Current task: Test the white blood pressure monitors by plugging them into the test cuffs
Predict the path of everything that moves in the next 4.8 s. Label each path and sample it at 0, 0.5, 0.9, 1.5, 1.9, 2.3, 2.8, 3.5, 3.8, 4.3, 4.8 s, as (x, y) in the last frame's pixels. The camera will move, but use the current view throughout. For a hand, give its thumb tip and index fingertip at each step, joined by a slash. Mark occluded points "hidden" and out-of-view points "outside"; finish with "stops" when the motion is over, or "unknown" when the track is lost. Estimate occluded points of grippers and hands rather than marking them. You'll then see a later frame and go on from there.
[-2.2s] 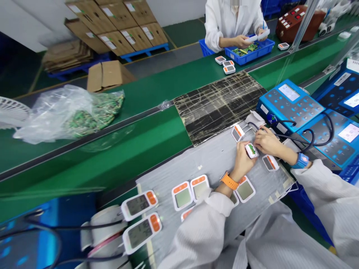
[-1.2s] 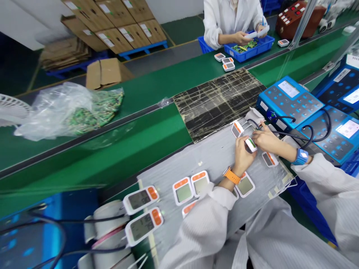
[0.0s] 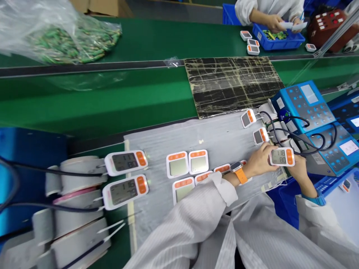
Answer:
white and orange blood pressure monitor: (282, 156) (229, 105) (257, 56) (257, 56) hidden hidden hidden hidden hidden hidden hidden
white and orange blood pressure monitor: (242, 174) (242, 174) (242, 174) (263, 165) (262, 159) (263, 159) (264, 159) (264, 159) (264, 159) (264, 159) (271, 157)
left hand: (279, 167)/(280, 149) (234, 115)/(227, 102) (245, 158)/(239, 148) (263, 174)/(271, 151) (263, 166)/(266, 151) (263, 166)/(266, 151) (263, 166)/(267, 151) (264, 166)/(268, 150) (265, 166)/(267, 151) (264, 167)/(267, 151) (271, 164)/(272, 146)
right hand: (283, 159)/(285, 163) (275, 155)/(273, 154) (275, 157)/(274, 149) (266, 159)/(260, 155) (276, 158)/(268, 153) (272, 155)/(267, 154) (272, 153)/(269, 155) (272, 153)/(267, 155) (274, 155)/(268, 155) (275, 158)/(269, 160) (279, 160)/(270, 156)

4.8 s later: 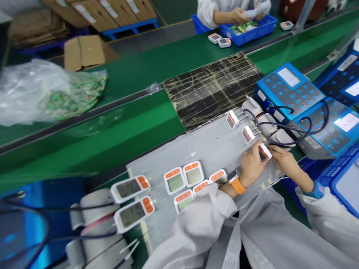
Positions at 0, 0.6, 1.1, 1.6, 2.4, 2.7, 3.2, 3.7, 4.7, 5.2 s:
white and orange blood pressure monitor: (264, 152) (263, 155) (252, 160) stops
white and orange blood pressure monitor: (131, 188) (131, 188) (124, 194) (134, 197) (186, 87) (175, 77) stops
white and orange blood pressure monitor: (135, 214) (135, 214) (135, 214) (135, 214) (203, 83) hidden hidden hidden hidden hidden
white and orange blood pressure monitor: (174, 181) (174, 181) (174, 181) (174, 181) (174, 181) (174, 180) (133, 182) (132, 184) (130, 185) (130, 186)
left hand: (267, 159)/(262, 141) (191, 201)/(180, 193) (104, 216)/(110, 202) (114, 210)/(114, 200) (103, 204)/(116, 193) (117, 191)/(127, 189) (118, 191)/(119, 192) (118, 189)/(119, 190) (128, 196)/(126, 195) (127, 192)/(127, 195)
right hand: (273, 153)/(264, 151) (257, 158)/(261, 146) (149, 193)/(129, 180) (151, 198)/(139, 188) (186, 94)/(193, 85) (184, 193)/(174, 179) (131, 175)/(130, 181) (131, 178)/(128, 185) (128, 180)/(127, 188) (124, 183)/(127, 185)

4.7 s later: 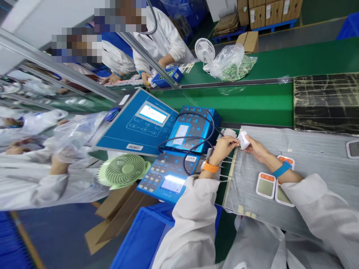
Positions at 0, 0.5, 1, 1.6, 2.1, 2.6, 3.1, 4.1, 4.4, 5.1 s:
white and orange blood pressure monitor: (286, 162) (286, 162) (286, 162) (286, 162) (286, 162) (286, 162) (286, 162) (286, 162) (284, 164) (237, 181)
white and orange blood pressure monitor: (266, 185) (266, 185) (266, 185) (260, 179) (240, 157) (240, 157) (239, 158) stops
left hand: (238, 145)/(239, 144) (240, 143)/(239, 144) (239, 149)/(241, 132) (228, 158)/(231, 160) (234, 155)/(233, 156) (232, 154)/(234, 154) (235, 163)/(234, 163) (234, 166)/(234, 151) (232, 169)/(231, 149) (226, 177)/(227, 179)
right hand: (245, 136)/(240, 140) (243, 136)/(239, 138) (253, 158)/(250, 149) (255, 188)/(254, 171) (241, 153)/(236, 157) (240, 153)/(237, 158) (239, 155)/(236, 157) (263, 172)/(265, 161) (279, 172)/(283, 159) (236, 173)/(231, 177)

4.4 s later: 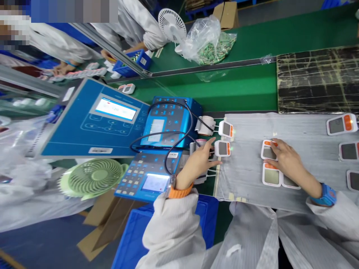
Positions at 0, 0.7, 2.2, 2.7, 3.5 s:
white and orange blood pressure monitor: (269, 149) (221, 172) (215, 173) (216, 176) (227, 173)
left hand: (218, 160)/(215, 140) (212, 169)/(214, 171) (215, 175)/(216, 177) (221, 181)/(215, 165) (233, 179)/(218, 159)
right hand: (266, 158)/(269, 144) (222, 164)/(217, 168) (217, 165)/(215, 168) (213, 188)/(220, 166) (272, 184)/(269, 175)

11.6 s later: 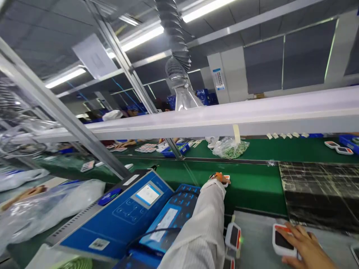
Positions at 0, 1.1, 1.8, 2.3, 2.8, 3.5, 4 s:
white and orange blood pressure monitor: (216, 178) (267, 252) stops
white and orange blood pressure monitor: (225, 180) (290, 268) stops
white and orange blood pressure monitor: (284, 241) outside outside stops
white and orange blood pressure monitor: (310, 242) outside outside stops
left hand: (234, 177)/(226, 174) outside outside outside outside/(348, 235) outside outside
right hand: (285, 254)/(274, 229) outside/(306, 266) outside/(306, 265) outside/(306, 264) outside outside outside

